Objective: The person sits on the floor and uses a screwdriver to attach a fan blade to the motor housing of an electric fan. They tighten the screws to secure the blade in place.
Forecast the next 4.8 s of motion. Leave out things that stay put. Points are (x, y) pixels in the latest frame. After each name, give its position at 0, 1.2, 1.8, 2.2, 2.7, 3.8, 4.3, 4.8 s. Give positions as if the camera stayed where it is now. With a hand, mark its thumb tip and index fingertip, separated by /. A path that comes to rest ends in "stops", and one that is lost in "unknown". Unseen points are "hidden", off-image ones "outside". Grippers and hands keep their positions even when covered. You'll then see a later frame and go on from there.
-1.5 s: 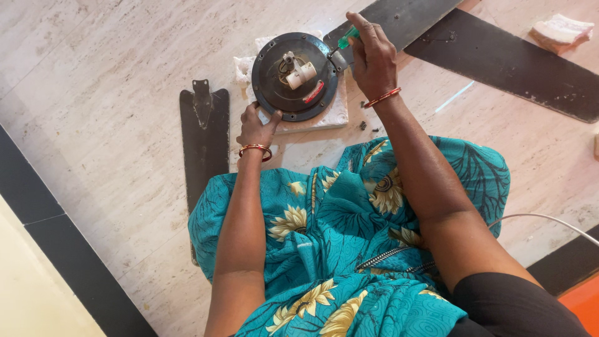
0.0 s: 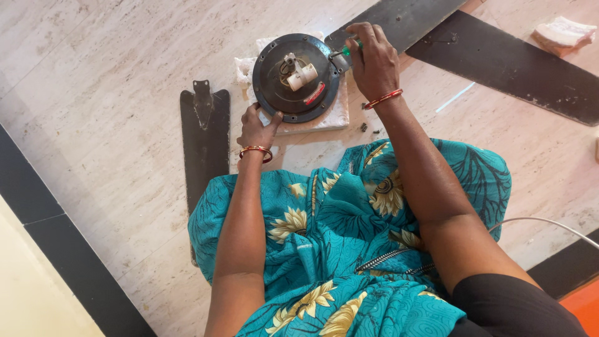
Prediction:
green-handled screwdriver: (346, 50) (354, 61) (355, 60) (354, 58) (350, 61) (356, 58) (344, 50) (344, 46)
right hand: (350, 38)/(352, 29) (348, 61)/(356, 55) (346, 56)/(354, 54) (347, 56)/(351, 55) (348, 65)/(347, 56) (350, 53)/(357, 55) (346, 48)/(354, 40) (345, 41)/(356, 45)

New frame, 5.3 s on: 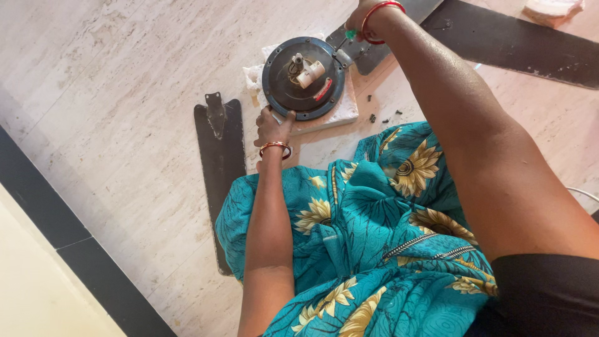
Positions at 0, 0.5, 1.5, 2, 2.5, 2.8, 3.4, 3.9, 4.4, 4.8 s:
green-handled screwdriver: (348, 37) (351, 42) (357, 37) (356, 40) (355, 40) (356, 41) (355, 40) (340, 41) (342, 46) (334, 58)
right hand: (348, 26)/(358, 30) (347, 39)/(354, 35) (351, 34)/(358, 33) (351, 36)/(358, 36) (352, 35)/(359, 33) (351, 37)/(358, 35) (351, 37)/(355, 38) (342, 37)/(349, 27) (358, 44)/(345, 41) (335, 50)/(334, 49)

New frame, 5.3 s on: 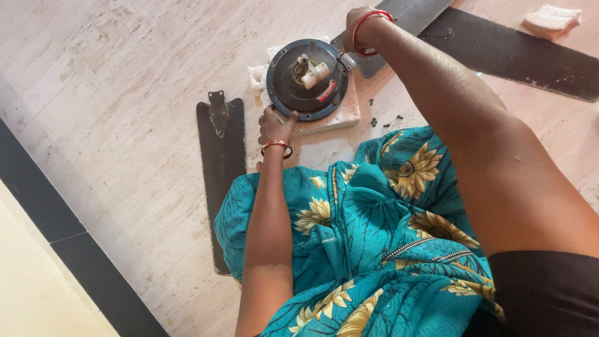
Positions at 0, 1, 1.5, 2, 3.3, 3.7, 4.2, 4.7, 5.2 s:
green-handled screwdriver: (344, 51) (341, 62) (376, 68) (365, 47) (357, 51) stops
right hand: (352, 51)/(361, 45) (354, 55)/(348, 55) (379, 73)/(379, 59) (366, 45)/(374, 37) (357, 49)/(362, 44) (357, 50)/(363, 45) (358, 51)/(359, 45) stops

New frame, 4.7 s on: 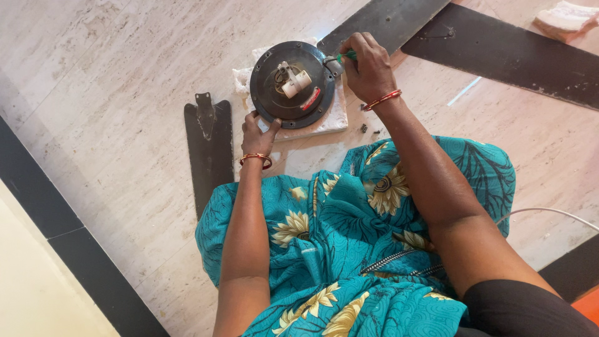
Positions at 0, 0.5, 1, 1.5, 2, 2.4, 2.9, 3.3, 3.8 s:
green-handled screwdriver: (343, 57) (343, 57) (345, 57) (344, 58) (343, 58) (349, 66) (361, 66) (353, 73) (351, 72)
right hand: (348, 56)/(347, 51) (347, 56)/(346, 50) (346, 56)/(346, 51) (344, 57)/(346, 53) (341, 58)/(341, 54) (347, 68)/(344, 59) (364, 76)/(363, 57) (347, 81)/(347, 67) (347, 80)/(346, 65)

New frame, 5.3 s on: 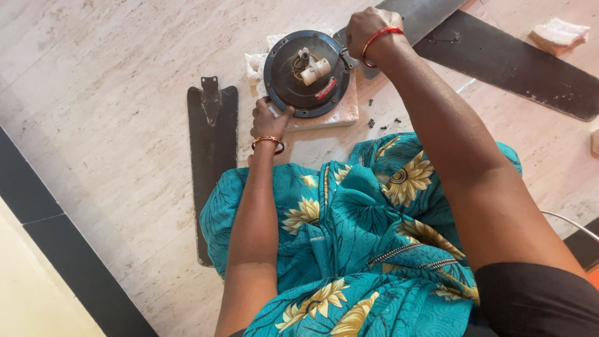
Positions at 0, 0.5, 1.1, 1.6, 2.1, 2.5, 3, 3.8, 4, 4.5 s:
green-handled screwdriver: (348, 49) (343, 52) (384, 53) (378, 30) (367, 34) (365, 34) (362, 34) (351, 39) stops
right hand: (362, 50)/(354, 45) (353, 45)/(354, 41) (389, 57)/(391, 43) (393, 23)/(402, 8) (375, 29)/(381, 8) (373, 29)/(378, 5) (368, 30)/(373, 0) (350, 38)/(360, 5) (352, 35)/(355, 17) (358, 24)/(359, 12)

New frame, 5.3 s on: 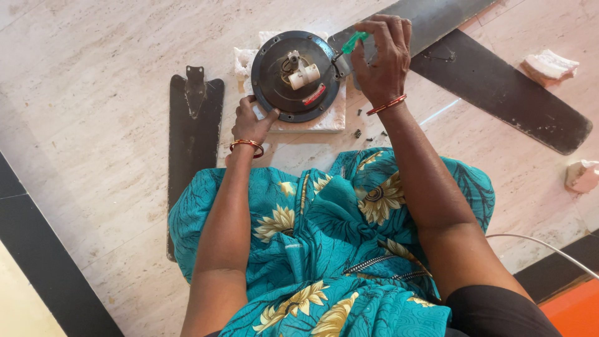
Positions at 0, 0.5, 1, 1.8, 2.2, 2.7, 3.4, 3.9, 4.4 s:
green-handled screwdriver: (348, 47) (350, 48) (349, 46) (321, 86) (364, 117) hidden hidden hidden hidden
right hand: (363, 44)/(360, 27) (360, 37)/(360, 31) (366, 37)/(358, 23) (355, 57)/(336, 41) (355, 94)/(349, 87) (336, 63)/(337, 56) (335, 59)/(337, 54) (341, 59)/(338, 53) (341, 59)/(337, 56)

